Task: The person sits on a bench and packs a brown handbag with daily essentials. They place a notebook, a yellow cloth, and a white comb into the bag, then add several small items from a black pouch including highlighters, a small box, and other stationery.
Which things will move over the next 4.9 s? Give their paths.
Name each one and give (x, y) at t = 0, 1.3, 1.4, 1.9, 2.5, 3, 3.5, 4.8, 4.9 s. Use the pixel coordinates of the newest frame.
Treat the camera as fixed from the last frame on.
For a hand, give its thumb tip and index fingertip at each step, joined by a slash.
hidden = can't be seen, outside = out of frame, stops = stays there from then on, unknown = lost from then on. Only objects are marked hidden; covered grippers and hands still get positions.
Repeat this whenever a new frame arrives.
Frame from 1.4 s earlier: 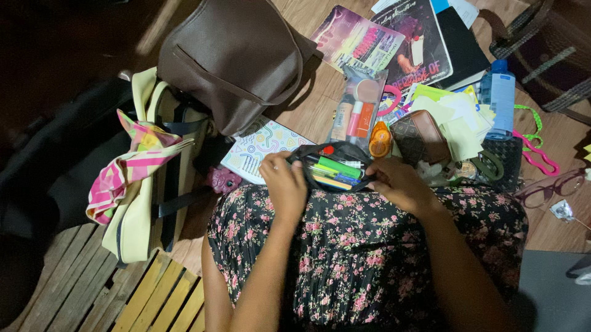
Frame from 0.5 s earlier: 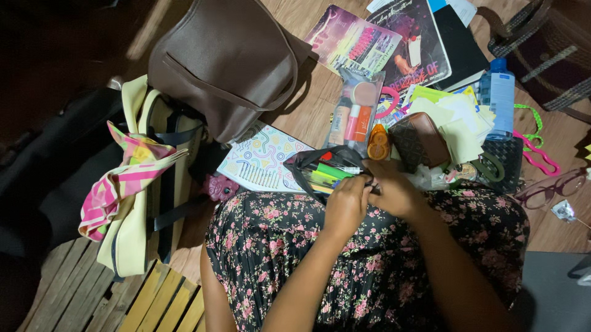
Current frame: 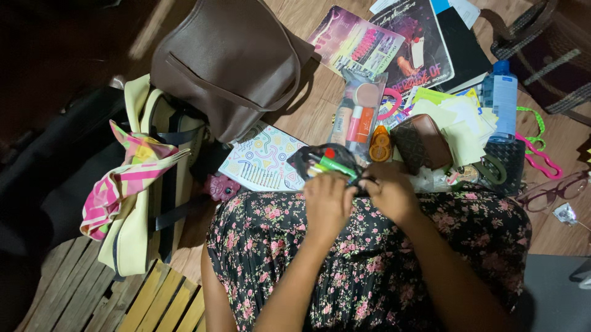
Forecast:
black mesh pencil pouch: (326, 166) (340, 162) (340, 161) (330, 163) (306, 149) (316, 157) (328, 157) (336, 159) (338, 160)
pastel doodle-patterned notebook: (264, 160) (279, 156) (279, 156) (260, 163) stops
clear cosmetics pouch: (358, 111) (358, 111) (358, 111) (358, 111) (358, 111) (355, 103) (338, 83) stops
left hand: (352, 187)/(344, 176) (270, 163)/(270, 164) (272, 163)/(267, 166) (247, 165)/(224, 163) (324, 175)/(284, 151) (304, 184)/(281, 156) (328, 185)/(316, 159) (330, 183)/(322, 162) (331, 187)/(324, 165)
right hand: (362, 181)/(368, 176) (366, 183)/(370, 166) (369, 179)/(372, 164) (357, 184)/(362, 175) (337, 193)/(326, 172) (356, 140)/(357, 130) (369, 131)/(365, 124) (353, 171)/(358, 157) (347, 176)/(357, 162)

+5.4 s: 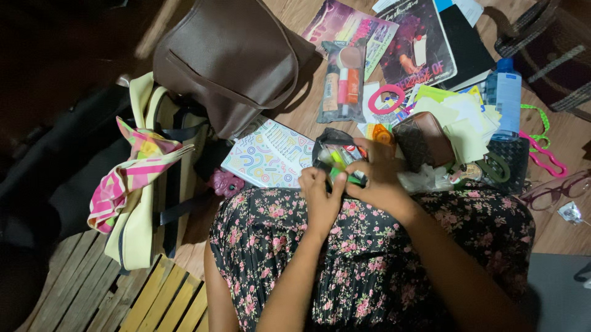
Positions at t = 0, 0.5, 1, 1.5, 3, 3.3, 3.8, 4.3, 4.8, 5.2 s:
black mesh pencil pouch: (340, 159) (353, 159) (358, 158) (354, 157) (363, 152) (363, 152) (363, 152) (363, 152) (360, 152) (361, 157)
green marker with black cap: (344, 175) (314, 169) hidden hidden (336, 159) (336, 159) (336, 159) (336, 159) (336, 159) hidden
white marker with black cap: hidden hidden hidden hidden (377, 147) (409, 144) (395, 129) (323, 148) stops
left hand: (341, 176)/(329, 168) (314, 159)/(314, 161) (329, 162)/(322, 151) (346, 178)/(326, 178) (308, 170)/(302, 156) (307, 174)/(304, 152) (296, 172)/(285, 158) (316, 181)/(298, 155) (310, 182)/(293, 158) (328, 187)/(305, 160)
right hand: (347, 184)/(353, 170) (387, 164)/(380, 151) (384, 161)/(381, 153) (364, 180)/(378, 176) (393, 157)/(400, 163) (444, 142)/(440, 142) (412, 149)/(426, 155) (325, 186)/(334, 172) (367, 171)/(390, 146) (380, 162)/(376, 161)

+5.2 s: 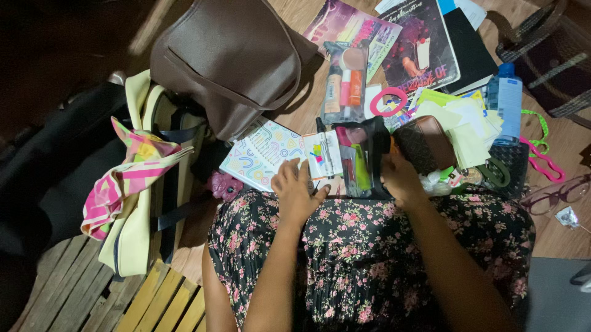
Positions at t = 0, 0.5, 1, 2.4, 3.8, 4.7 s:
black mesh pencil pouch: (362, 159) (375, 161) (358, 163) (365, 148) (383, 155) (362, 169)
clear cosmetics pouch: (344, 84) (344, 84) (344, 84) (331, 84) (358, 92) (358, 92)
left hand: (328, 189)/(304, 161) (318, 180)/(318, 166) (311, 176)/(306, 165) (322, 108)/(309, 94) (357, 162)/(343, 143) (345, 184)/(337, 184)
right hand: (379, 163)/(375, 162) (389, 166)/(386, 161) (367, 180)/(367, 180) (357, 188)/(352, 183) (402, 152)/(399, 149) (358, 174)/(369, 158)

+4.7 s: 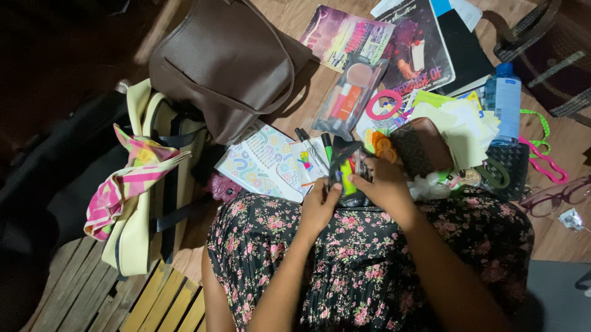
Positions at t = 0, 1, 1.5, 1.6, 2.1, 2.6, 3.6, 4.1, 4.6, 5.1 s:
black mesh pencil pouch: (349, 172) (341, 175) (332, 176) (333, 175) (320, 147) (291, 137) (288, 149) stops
yellow highlighter: (347, 177) (357, 165) (357, 167) (357, 167) (358, 169) (360, 166) (364, 191) stops
small clear packet with red items: hidden hidden hidden hidden hidden (344, 175) (351, 157) (351, 165) (354, 170) (326, 154)
left hand: (338, 186)/(331, 187) (320, 185)/(326, 181) (318, 181)/(318, 182) (314, 177)/(313, 180) (305, 164)/(299, 162) (272, 153)/(268, 152) (306, 173)/(306, 173) (344, 181)/(340, 174) (346, 189)/(347, 186) (325, 162)/(330, 165)
right hand: (351, 177)/(363, 161) (342, 185)/(346, 156) (333, 188)/(332, 157) (335, 183)/(333, 154) (344, 175)/(349, 154) (354, 173)/(359, 159) (362, 159)/(363, 160) (356, 168)/(359, 148) (371, 149)/(367, 157) (347, 177)/(345, 166)

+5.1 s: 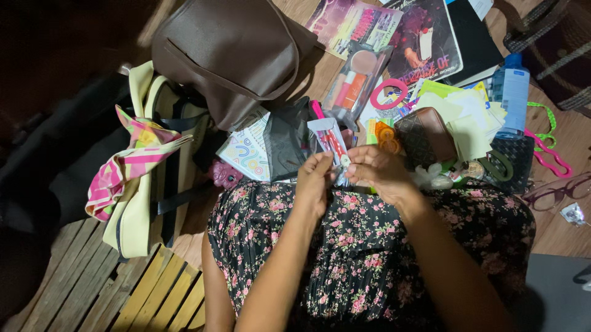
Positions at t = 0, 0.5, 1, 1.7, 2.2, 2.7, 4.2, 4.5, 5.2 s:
black mesh pencil pouch: (291, 140) (291, 140) (291, 140) (282, 128) (286, 134) (373, 134) (390, 133) stops
pastel doodle-patterned notebook: (248, 149) (248, 149) (248, 149) (248, 149) (248, 149) (248, 149) (248, 149) (238, 146) (264, 148)
white wide-tooth comb: (259, 134) (259, 134) (259, 134) (259, 134) (259, 134) (259, 134) (234, 157) (210, 158) (187, 155)
small clear packet with red items: (331, 144) (343, 133) (343, 136) (376, 128) (369, 144) hidden hidden hidden hidden
left hand: (329, 152)/(334, 155) (342, 142)/(342, 143) (343, 147)/(346, 148) (301, 159)/(295, 145) (298, 167)/(275, 149) (365, 194)/(366, 182) (249, 154)/(220, 153) (229, 167)/(217, 164) (247, 159)/(236, 155)
right hand: (351, 168)/(349, 156) (372, 160)/(368, 141) (373, 159)/(366, 140) (394, 144)/(395, 135) (380, 158)/(377, 153) (384, 145)/(376, 138) (276, 188)/(274, 173) (275, 170)/(274, 158) (283, 136)/(296, 123)

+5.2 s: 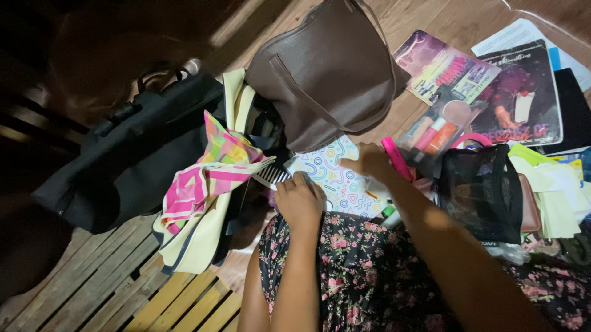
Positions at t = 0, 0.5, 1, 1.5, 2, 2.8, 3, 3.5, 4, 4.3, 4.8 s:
pastel doodle-patterned notebook: (338, 179) (346, 186) (386, 190) (430, 209) (462, 202) (501, 189) (520, 190) (524, 73) (360, 46) (352, 65) (359, 100)
white wide-tooth comb: (275, 178) (271, 182) (284, 193) (294, 195) stops
brown leather handbag: (323, 77) (323, 77) (323, 77) (323, 77) (338, 72) (343, 83) (346, 100) (330, 116) (343, 164) stops
left hand: (313, 184)/(301, 178) (308, 176)/(283, 170) (300, 178)/(301, 173) (364, 196)/(356, 184) (327, 77)/(308, 52) (364, 124)/(355, 113) (366, 163)/(376, 144) (379, 201)/(377, 172) (303, 92)/(267, 63) (313, 91)/(294, 74) (330, 121)/(307, 102)
right hand: (343, 163)/(357, 152) (348, 180)/(353, 162) (390, 179)/(400, 168) (442, 191)/(440, 170) (452, 199)/(450, 175) (507, 205)/(509, 178) (533, 208)/(524, 183) (515, 116)/(503, 80) (379, 60)/(372, 39) (375, 86)/(366, 77) (385, 102)/(393, 75)

